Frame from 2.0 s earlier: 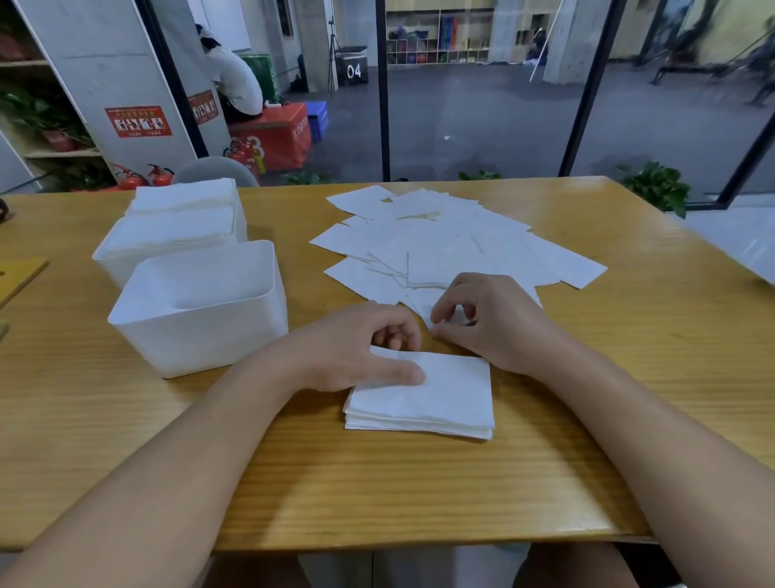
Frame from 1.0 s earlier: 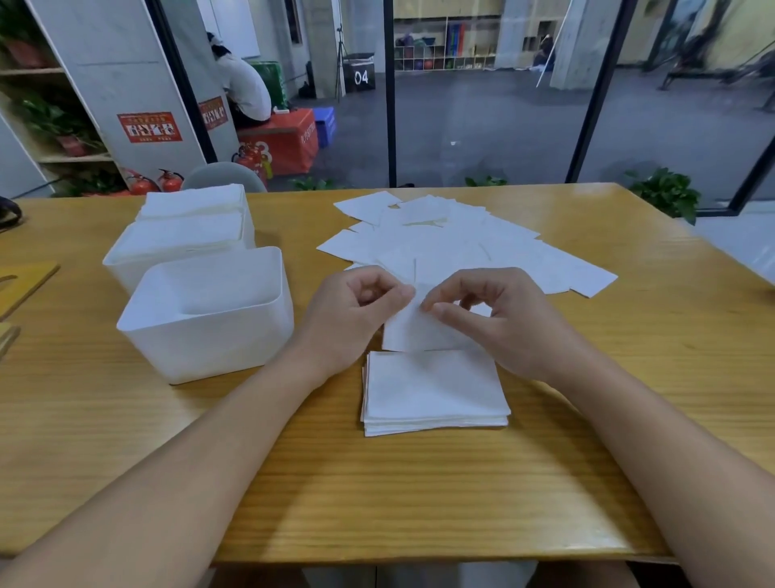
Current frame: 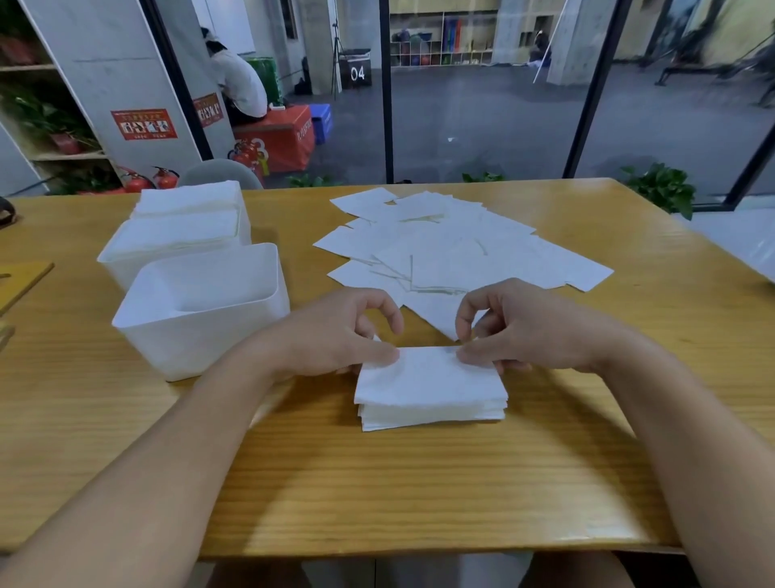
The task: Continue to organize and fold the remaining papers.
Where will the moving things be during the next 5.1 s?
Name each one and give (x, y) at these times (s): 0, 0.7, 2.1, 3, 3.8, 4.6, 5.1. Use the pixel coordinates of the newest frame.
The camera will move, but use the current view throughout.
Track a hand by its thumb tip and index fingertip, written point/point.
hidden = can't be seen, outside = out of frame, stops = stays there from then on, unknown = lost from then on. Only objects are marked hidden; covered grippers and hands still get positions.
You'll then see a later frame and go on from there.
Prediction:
white paper tissue: (441, 312) (440, 307) (421, 318) (436, 373) (430, 369) stops
white paper tissue: (367, 280) (367, 280) (367, 280) (367, 280) (369, 281) (427, 304) (433, 300)
left hand: (398, 351)/(396, 334) (405, 318)/(408, 316) (396, 275)/(393, 262) (399, 340)/(427, 307) (381, 311)/(391, 316) (413, 302)/(423, 302) (391, 277)/(399, 271)
right hand: (466, 353)/(472, 344) (454, 324)/(455, 329) (457, 298)/(445, 287) (447, 338)/(466, 349) (431, 369)/(434, 333) (452, 287)/(452, 294) (462, 288)/(461, 279)

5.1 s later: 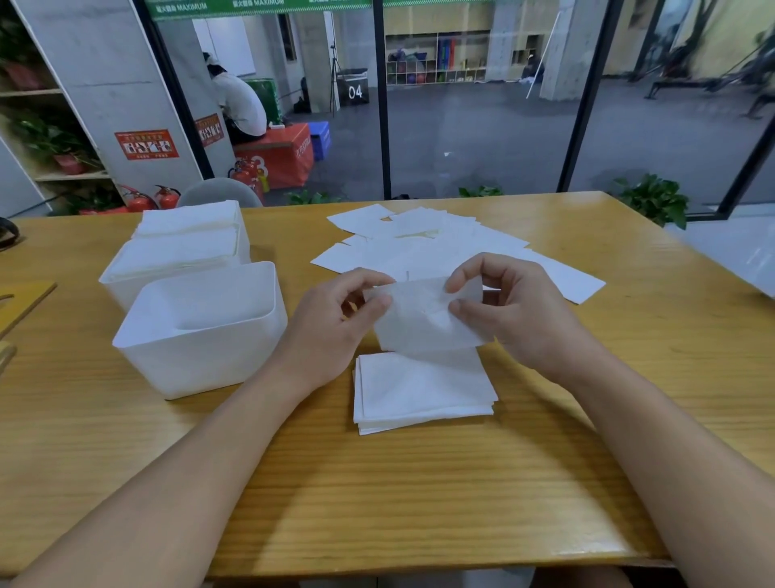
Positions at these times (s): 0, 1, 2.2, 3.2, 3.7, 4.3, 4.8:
white paper tissue: (427, 315) (433, 375) (433, 375) hidden hidden hidden hidden
white paper tissue: hidden (445, 288) (455, 286) (441, 367) stops
white paper tissue: hidden hidden (482, 319) (482, 319) (490, 320) (482, 314) (428, 317)
left hand: (386, 293)/(394, 288) (397, 332)/(394, 340) (438, 373)/(437, 347) (408, 336)/(421, 306) (407, 302)/(401, 313) (408, 287)/(426, 296) (414, 294)/(415, 270)
right hand: (455, 303)/(454, 294) (451, 324)/(447, 324) (467, 268)/(466, 272) (468, 349)/(461, 330) (478, 319)/(484, 313) (468, 298)/(469, 304) (440, 289)/(434, 270)

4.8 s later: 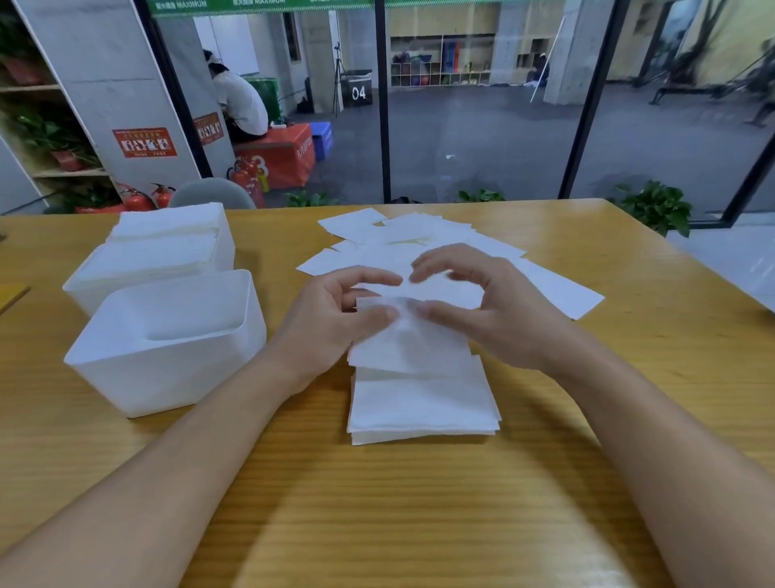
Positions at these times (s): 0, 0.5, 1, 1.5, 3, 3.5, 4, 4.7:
white paper tissue: (409, 336) (420, 355) (429, 393) (429, 393) hidden hidden hidden hidden
white paper tissue: hidden hidden (416, 327) (412, 315) (421, 377) (428, 392) stops
white paper tissue: hidden hidden hidden hidden hidden (409, 295) (406, 288) (398, 307)
left hand: (396, 310)/(399, 283) (386, 313)/(398, 294) (392, 374)/(403, 330) (403, 332)/(408, 318) (388, 335)/(398, 320) (393, 345)/(387, 336) (384, 321)/(386, 326) (364, 272)/(365, 289)
right hand: (424, 305)/(418, 284) (445, 315)/(446, 313) (446, 338)/(455, 340) (433, 318)/(433, 325) (459, 351)/(455, 338) (450, 317)/(452, 316) (446, 298)/(444, 306) (445, 311)/(445, 320)

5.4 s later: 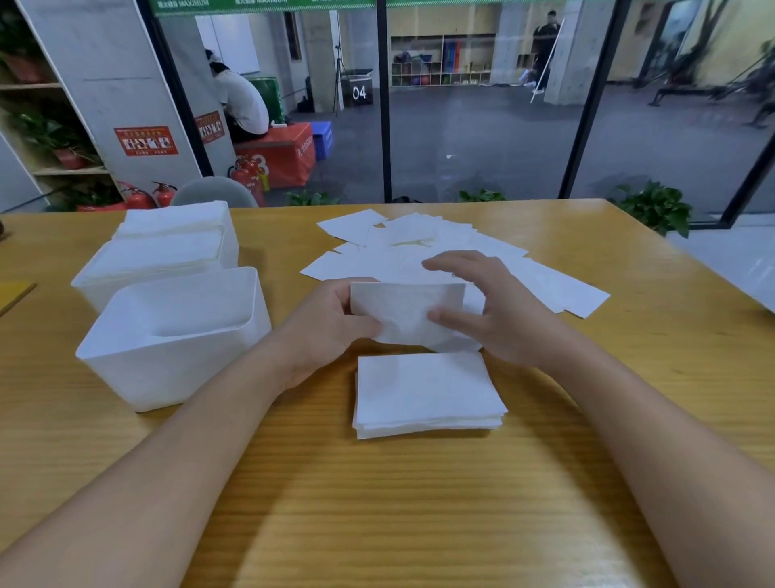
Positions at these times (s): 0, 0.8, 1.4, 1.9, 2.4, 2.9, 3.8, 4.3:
white paper tissue: (412, 315) (435, 374) (433, 384) (433, 384) (433, 384) hidden hidden hidden
white paper tissue: hidden (448, 324) (450, 324) (420, 318) (413, 314) (424, 329) (437, 382) (437, 382)
left hand: (381, 330)/(398, 306) (392, 338)/(394, 331) (399, 322)/(394, 336) (388, 278)/(407, 298) (392, 299)/(404, 274) (385, 299)/(398, 289) (375, 301)/(388, 297) (388, 292)/(385, 315)
right hand: (433, 313)/(428, 270) (461, 344)/(457, 333) (462, 337)/(467, 331) (432, 320)/(439, 324) (435, 304)/(428, 280) (449, 297)/(451, 301) (449, 315)/(433, 309) (444, 324)/(431, 314)

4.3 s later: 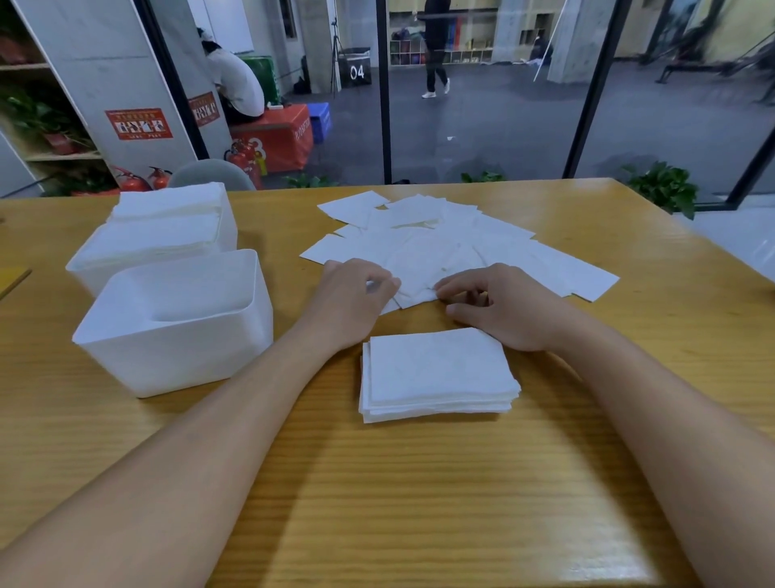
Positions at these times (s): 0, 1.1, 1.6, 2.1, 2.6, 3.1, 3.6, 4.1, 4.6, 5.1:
stack of folded white paper tissues: (438, 381) (438, 381) (438, 381) (438, 381) (438, 381) (443, 379) (434, 365) (421, 337) (419, 345) (408, 343)
white paper tissue: (418, 281) (423, 302) (413, 281) (429, 281) (442, 365) hidden hidden hidden hidden hidden
left hand: (393, 274)/(389, 298) (412, 312)/(397, 306) (382, 271)/(393, 257) (386, 260)/(385, 277) (397, 331)/(397, 296) (430, 370)/(410, 331) (422, 352)/(382, 273) (395, 372)/(380, 296) (396, 371)/(361, 281) (404, 356)/(356, 268)
right hand: (450, 306)/(437, 297) (445, 319)/(442, 304) (442, 279)/(453, 238) (462, 257)/(453, 265) (478, 359)/(493, 321) (462, 378)/(460, 344) (455, 367)/(467, 327) (440, 348)/(456, 286) (464, 278)/(455, 294) (439, 285)/(438, 279)

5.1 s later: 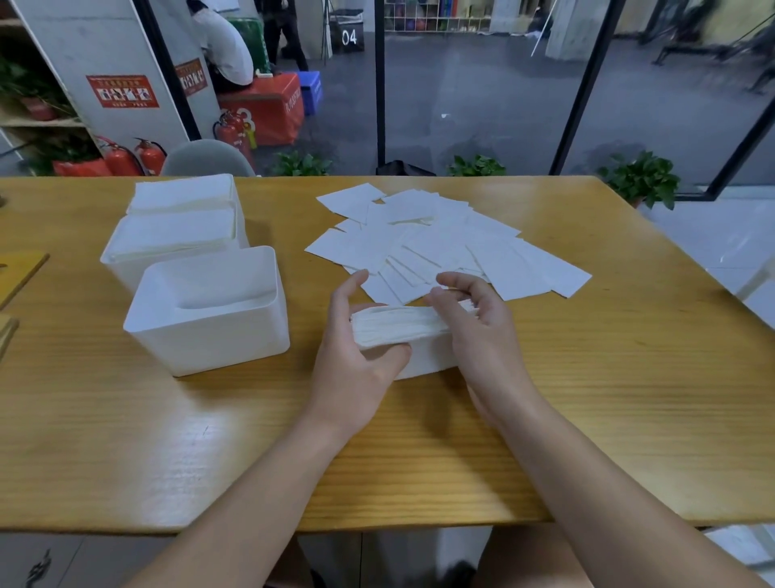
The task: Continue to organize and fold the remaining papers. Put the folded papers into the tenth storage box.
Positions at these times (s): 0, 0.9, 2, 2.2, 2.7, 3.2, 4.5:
stack of folded white paper tissues: (414, 339) (423, 316) (421, 338) (424, 337) (424, 335) (420, 338) (403, 347)
left hand: (406, 345)/(368, 272) (405, 332)/(385, 313) (421, 340)/(364, 266) (411, 334)/(366, 270) (394, 334)/(373, 279) (417, 340)/(350, 275) (352, 338)/(336, 303)
right hand: (437, 288)/(436, 281) (440, 310)/(436, 295) (421, 297)/(429, 284) (426, 304)/(428, 288) (426, 306)/(424, 286) (407, 320)/(424, 295) (440, 341)/(455, 320)

